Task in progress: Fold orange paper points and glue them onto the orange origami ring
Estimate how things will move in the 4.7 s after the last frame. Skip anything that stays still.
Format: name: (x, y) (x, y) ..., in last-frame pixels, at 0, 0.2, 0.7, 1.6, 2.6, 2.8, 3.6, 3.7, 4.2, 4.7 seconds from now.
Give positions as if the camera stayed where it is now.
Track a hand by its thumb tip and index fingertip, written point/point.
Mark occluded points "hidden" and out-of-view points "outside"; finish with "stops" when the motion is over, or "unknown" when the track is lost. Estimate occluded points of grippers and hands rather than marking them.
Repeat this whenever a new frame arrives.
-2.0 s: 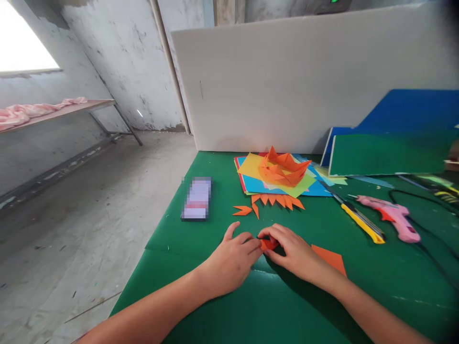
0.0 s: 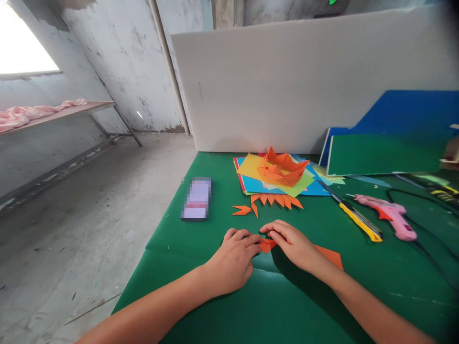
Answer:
right hand: (270, 231)/(262, 233) (270, 236)/(262, 239) (271, 240)/(265, 241) (269, 238)/(266, 243) (268, 239)/(268, 244) (269, 240)/(268, 246) (268, 245)/(267, 251) (268, 245)/(267, 252) (267, 246)/(268, 251) (267, 244)/(271, 251)

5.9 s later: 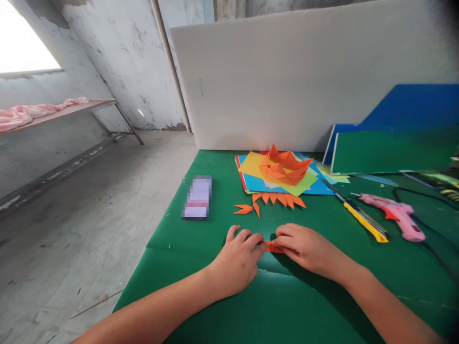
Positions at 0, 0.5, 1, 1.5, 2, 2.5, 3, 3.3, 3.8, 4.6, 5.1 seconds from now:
left hand: (256, 261)/(269, 247) (258, 260)/(266, 262) (256, 254)/(270, 252) (252, 253)/(262, 259) (250, 252)/(267, 254) (249, 253)/(267, 254) (250, 254)/(269, 255) (249, 254)/(269, 254) (249, 256)/(265, 257) (251, 256)/(269, 255) (251, 257)/(265, 259)
right hand: (276, 246)/(277, 252) (277, 245)/(268, 243) (277, 244)/(267, 247) (273, 252)/(267, 254) (271, 246)/(273, 252) stops

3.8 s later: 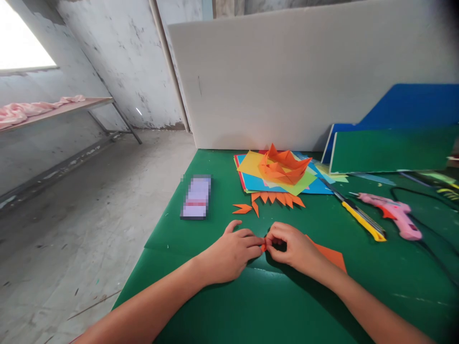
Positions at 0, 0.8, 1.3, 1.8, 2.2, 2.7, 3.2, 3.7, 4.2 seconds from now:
left hand: (248, 256)/(264, 257) (250, 257)/(268, 255) (250, 257)/(264, 259) (250, 259)/(266, 258) (250, 259)/(266, 260) (251, 257)/(261, 254) (259, 259)/(261, 252) (257, 261)/(262, 247) (259, 261)/(266, 250)

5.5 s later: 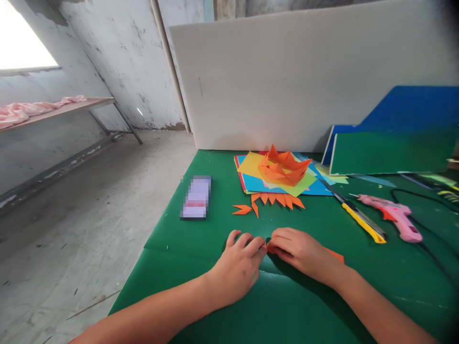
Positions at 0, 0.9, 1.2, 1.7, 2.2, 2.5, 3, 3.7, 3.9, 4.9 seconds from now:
right hand: (272, 247)/(273, 253) (275, 251)/(274, 256) (276, 250)/(267, 251) (274, 249)/(266, 250) (274, 249)/(265, 248) (274, 248)/(265, 248) (273, 251)/(268, 252) stops

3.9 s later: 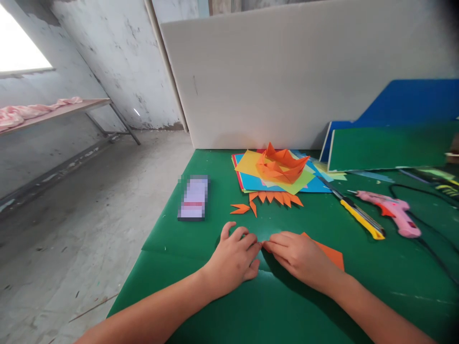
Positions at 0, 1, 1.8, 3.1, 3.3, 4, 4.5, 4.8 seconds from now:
left hand: (260, 261)/(261, 248) (259, 261)/(260, 253) (259, 238)/(259, 242) (259, 239)/(256, 241) (257, 237)/(255, 238) (259, 228)/(255, 237) (259, 228)/(253, 234) (251, 243)/(251, 244)
right hand: (271, 249)/(266, 252) (270, 249)/(266, 251) (267, 240)/(269, 250) (262, 240)/(267, 251) (261, 239)/(263, 248) (261, 238)/(263, 245) (261, 235)/(263, 244) (262, 240)/(266, 249)

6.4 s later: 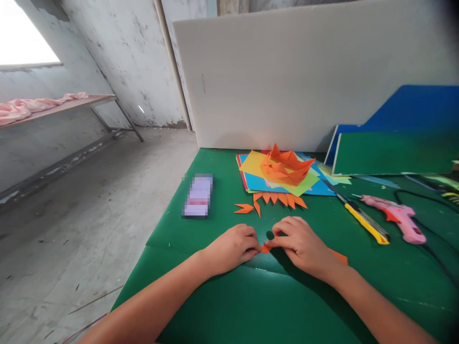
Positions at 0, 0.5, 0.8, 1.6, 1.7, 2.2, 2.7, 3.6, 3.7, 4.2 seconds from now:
left hand: (261, 251)/(262, 255) (257, 253)/(258, 256) (257, 251)/(260, 254) (258, 251)/(262, 253) (256, 251)/(260, 253) (255, 250)/(256, 249) (258, 247)/(259, 250) (255, 259)/(258, 258) (255, 257)/(259, 258) (257, 261)/(264, 259)
right hand: (282, 239)/(266, 248) (276, 248)/(266, 251) (270, 253)/(265, 255) (269, 248)/(270, 252) (269, 247)/(270, 252) (269, 245)/(269, 250) (269, 245)/(268, 249) (275, 247)/(271, 254) stops

